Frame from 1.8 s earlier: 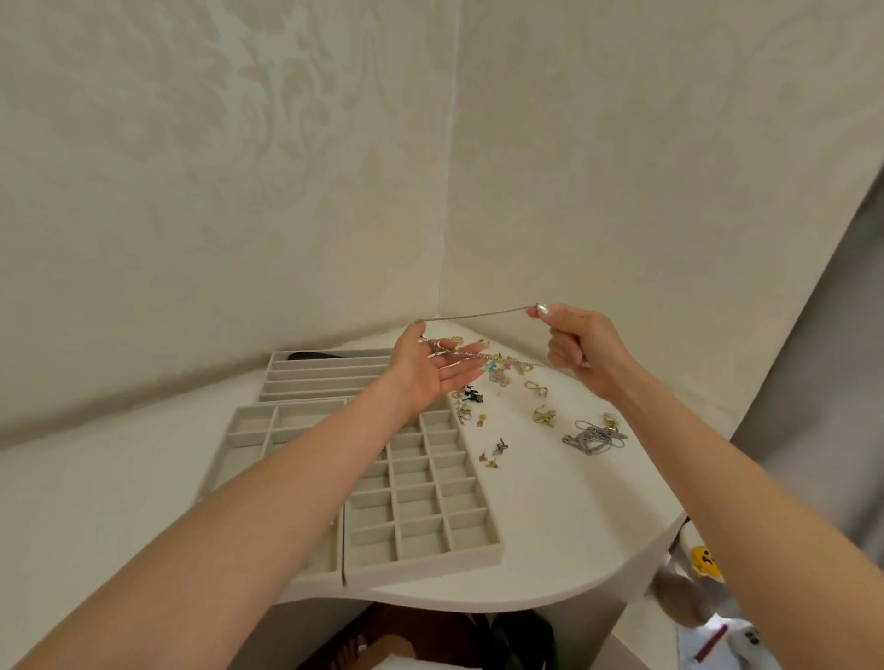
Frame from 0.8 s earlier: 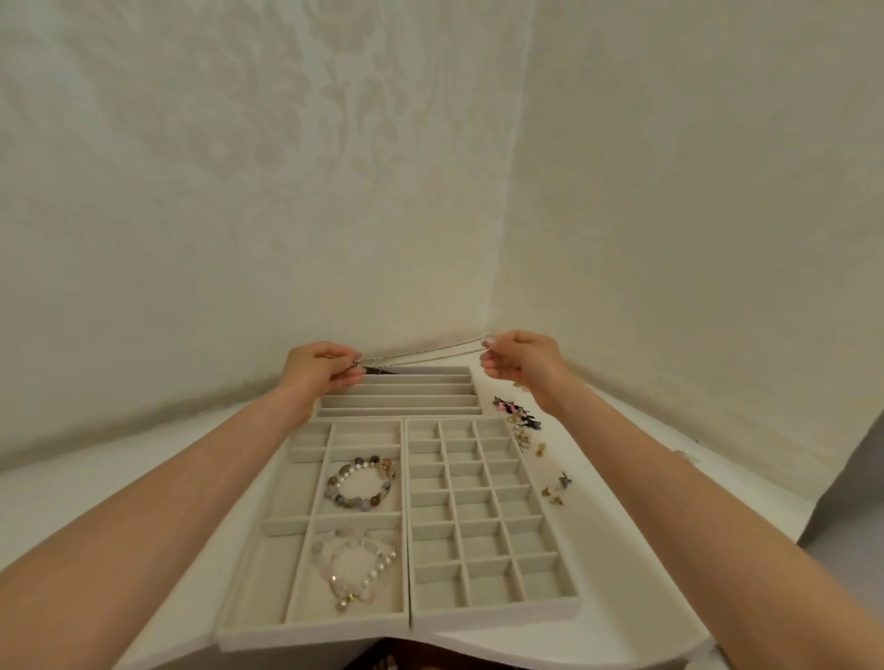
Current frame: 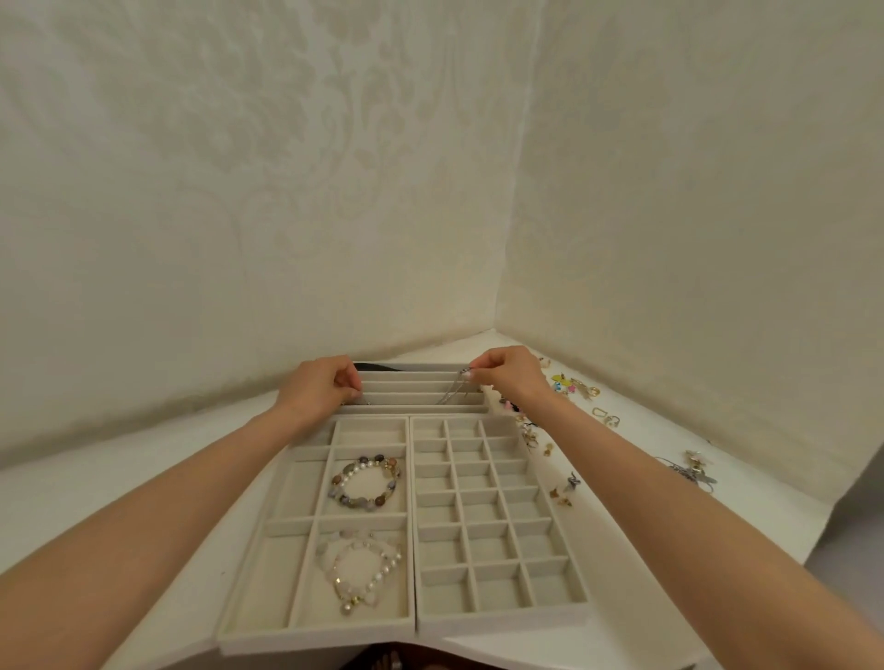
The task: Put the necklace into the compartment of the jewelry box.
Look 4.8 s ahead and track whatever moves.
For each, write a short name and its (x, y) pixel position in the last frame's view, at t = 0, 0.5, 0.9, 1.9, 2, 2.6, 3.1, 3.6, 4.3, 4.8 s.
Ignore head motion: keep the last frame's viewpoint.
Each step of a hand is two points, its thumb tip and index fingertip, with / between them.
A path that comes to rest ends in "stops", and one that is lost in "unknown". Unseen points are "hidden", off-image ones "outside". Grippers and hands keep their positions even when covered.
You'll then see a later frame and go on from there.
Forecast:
silver pendant necklace: (691, 474) (691, 474) (691, 474) (665, 488) (658, 489) (584, 480) (556, 452) (531, 442) (512, 346) (442, 336)
left hand: (356, 397)/(358, 391) (379, 379)/(378, 386) (504, 414)/(500, 417) (646, 464)/(635, 434) (644, 452)/(639, 433) (574, 399)/(582, 400) (532, 395)/(537, 378) (507, 377)/(512, 358) (487, 369)/(497, 375) (375, 357)/(377, 362)
right hand: (467, 374)/(469, 374) (511, 389)/(500, 386) (601, 423)/(593, 418) (637, 446)/(648, 437) (631, 440)/(636, 426) (588, 423)/(570, 404) (540, 406)/(548, 407) (523, 386)/(512, 373) (510, 315)/(512, 319) (515, 314)/(499, 321)

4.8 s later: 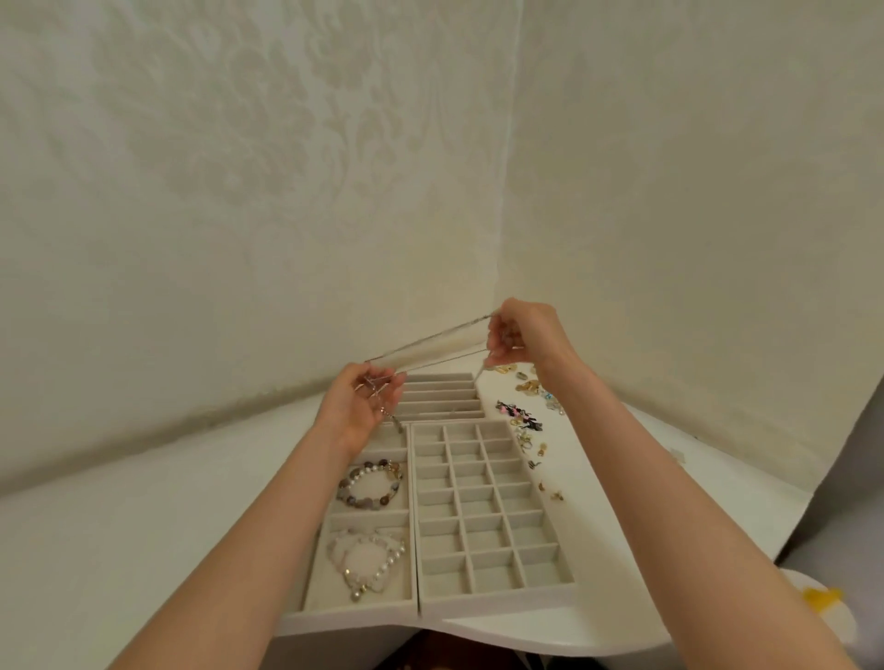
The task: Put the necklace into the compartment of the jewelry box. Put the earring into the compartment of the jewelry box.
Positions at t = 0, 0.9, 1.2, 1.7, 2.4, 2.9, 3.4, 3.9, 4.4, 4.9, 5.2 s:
silver pendant necklace: (432, 345) (421, 341) (424, 340) (425, 371) (418, 402) (414, 399) (428, 413) (411, 415) hidden hidden hidden
left hand: (375, 369)/(377, 373) (368, 372)/(372, 378) (360, 369)/(369, 370) (349, 377)/(354, 375) (360, 398)/(363, 395) (343, 398)/(346, 399) (357, 411)/(355, 414) (353, 417)/(350, 416) (340, 420)/(342, 414) (340, 416)/(343, 410) (387, 406)/(383, 401)
right hand: (502, 324)/(487, 331) (475, 299)/(472, 311) (478, 287)/(471, 296) (476, 323)/(469, 329) (467, 377)/(468, 376) (474, 370)/(471, 366) (462, 396)/(458, 388) (470, 414)/(467, 412) (483, 411)/(476, 412) (487, 409)/(478, 411) (474, 406)/(478, 396)

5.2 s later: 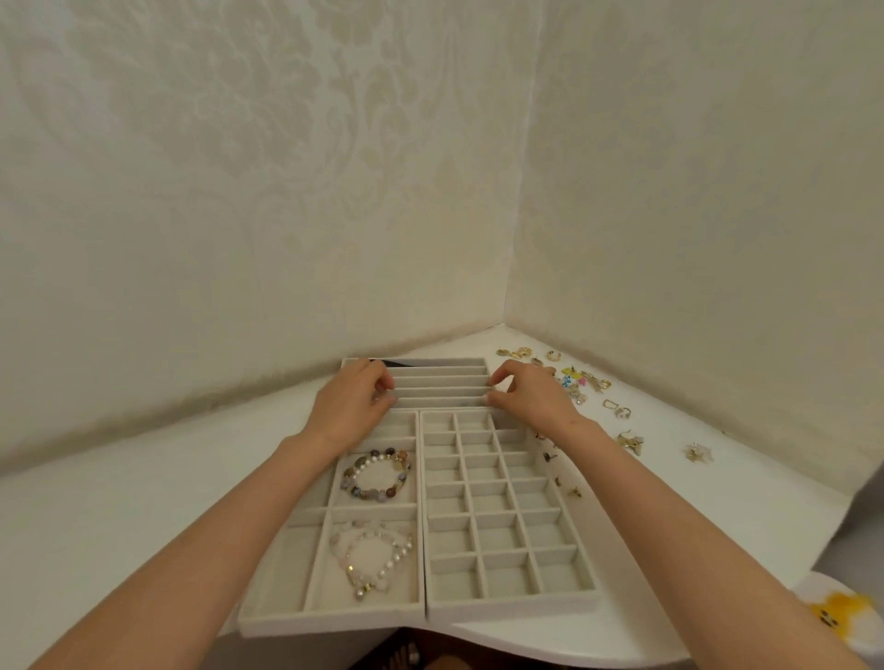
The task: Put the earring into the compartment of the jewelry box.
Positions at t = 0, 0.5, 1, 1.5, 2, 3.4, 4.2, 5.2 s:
long pearl and gold clip: (595, 381) (595, 381) (595, 381) (591, 383) (562, 373) (327, 469) hidden (331, 474)
left hand: (396, 392)/(392, 386) (519, 420)/(515, 409) (507, 410)/(507, 405) (510, 413)/(509, 408) (510, 395)/(512, 387) (319, 458)/(308, 466) (478, 413)/(474, 410) (502, 405)/(504, 404)
right hand: (487, 394)/(491, 383) (580, 410)/(568, 407) (630, 388)/(610, 386) (597, 387)/(590, 390) (560, 379)/(555, 356) (499, 401)/(488, 399) (578, 374)/(562, 368) (544, 365)/(543, 366)

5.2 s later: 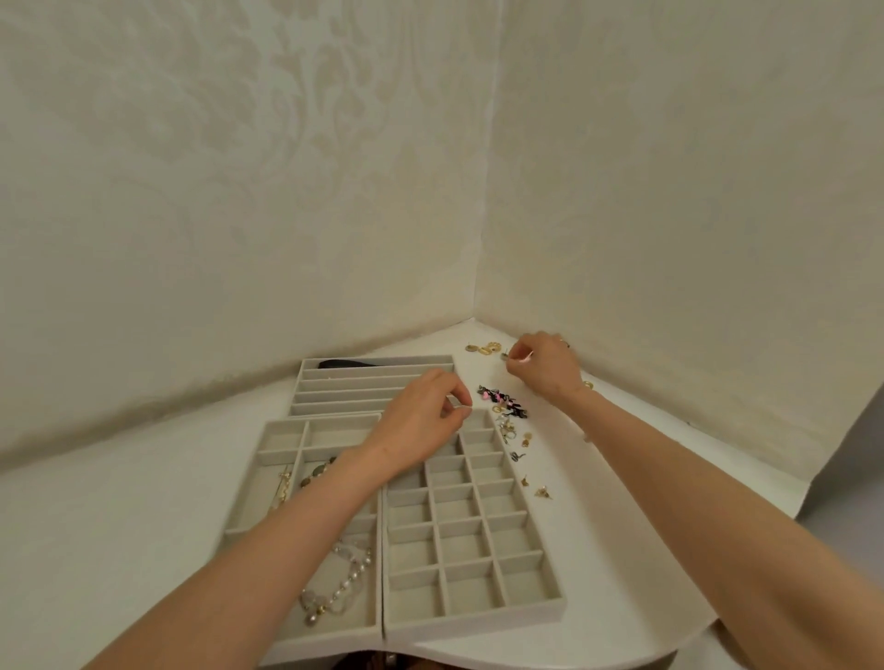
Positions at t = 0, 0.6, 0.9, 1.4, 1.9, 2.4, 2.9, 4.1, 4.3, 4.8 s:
short gold clip: (511, 362) (463, 370) (435, 380) (357, 438) (348, 436) stops
blue flower jewelry piece: (537, 379) (537, 379) (537, 379) (537, 379) (537, 379) (537, 378) (511, 350) (289, 432) (285, 437) (281, 439)
left hand: (467, 404)/(470, 402) (457, 383)/(448, 366) (422, 385)/(421, 385) (355, 430)/(356, 431) (441, 368)/(443, 366) (477, 384)/(478, 380) (478, 372)/(477, 361) (284, 438)/(297, 427) (278, 430)/(297, 426) (342, 378)/(348, 365)
right hand: (512, 360)/(512, 361) (475, 361)/(473, 362) (448, 381)/(444, 381) (466, 369)/(461, 374) (534, 346)/(520, 340) (542, 379)/(534, 378) (520, 357)/(513, 333) (478, 379)/(465, 372) (478, 377)/(466, 372) (488, 367)/(477, 356)

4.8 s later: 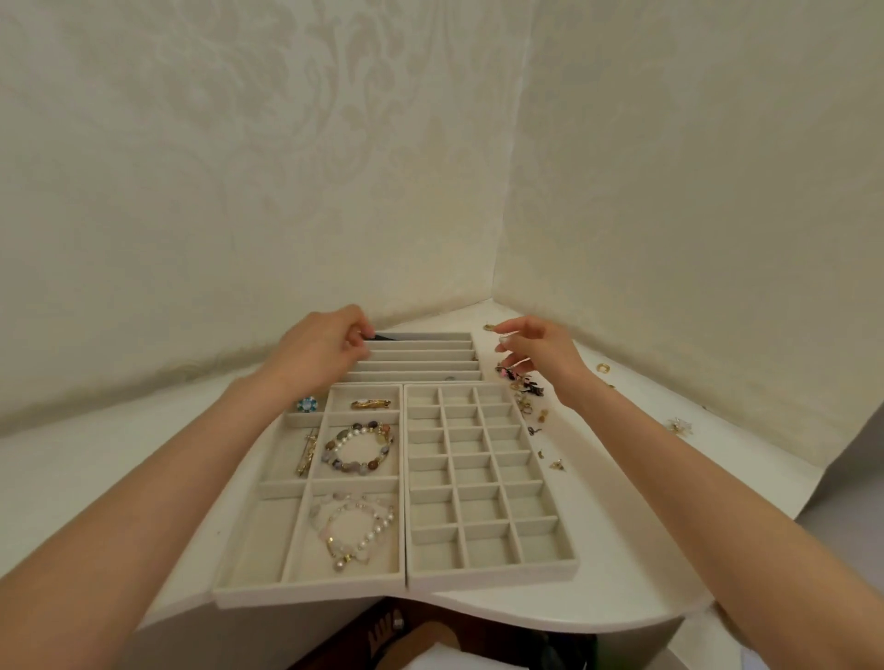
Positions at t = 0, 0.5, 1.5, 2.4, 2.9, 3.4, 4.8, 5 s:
silver starfish brooch: (680, 427) (680, 427) (680, 427) (680, 427) (680, 427) (683, 426) (649, 440) hidden
bunch of assorted earrings: (525, 387) (525, 387) (525, 387) (525, 387) (545, 389) (549, 387) (595, 421) (599, 424)
left hand: (366, 348)/(372, 336) (499, 349)/(499, 342) (492, 361)/(494, 360) (519, 340)/(498, 335) (549, 373)/(544, 367) (526, 406)/(539, 363) (544, 449)/(560, 396) (563, 450)/(571, 402)
right hand: (508, 344)/(498, 333) (550, 337)/(536, 327) (535, 368)/(517, 362) (617, 371)/(589, 354) (592, 376)/(566, 364) (699, 443)/(650, 400) (637, 459)/(632, 425) (630, 457)/(625, 424)

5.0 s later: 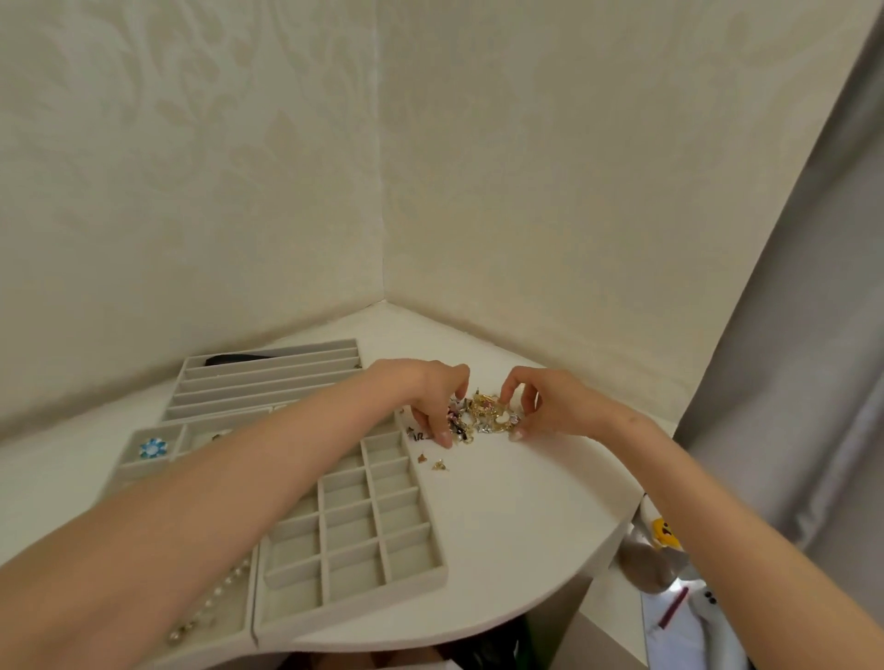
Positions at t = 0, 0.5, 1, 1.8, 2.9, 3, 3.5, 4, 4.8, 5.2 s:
white and gold butterfly brooch: hidden (495, 422) (483, 407) (249, 496) (92, 591) (75, 601) stops
silver starfish brooch: hidden hidden hidden hidden (471, 449) (454, 454) (346, 467) (77, 610) (71, 639) (65, 627)
bunch of assorted earrings: (479, 416) (467, 423) (451, 432) stops
left hand: (450, 447)/(459, 397) (492, 437)/(492, 403) (489, 414)/(486, 397) (265, 501)/(268, 471) (217, 512)/(216, 501) (310, 505)/(311, 485) (363, 461)/(361, 448) (96, 579)/(94, 583) (110, 580)/(106, 580) (320, 447)/(325, 435)
right hand: (514, 442)/(506, 411) (498, 435)/(497, 419) (508, 405)/(505, 385) (525, 432)/(526, 425) (477, 454)/(475, 425) (446, 465)/(443, 429) (414, 468)/(408, 434) (452, 454)/(445, 452) (454, 454)/(443, 454) (481, 437)/(464, 426)

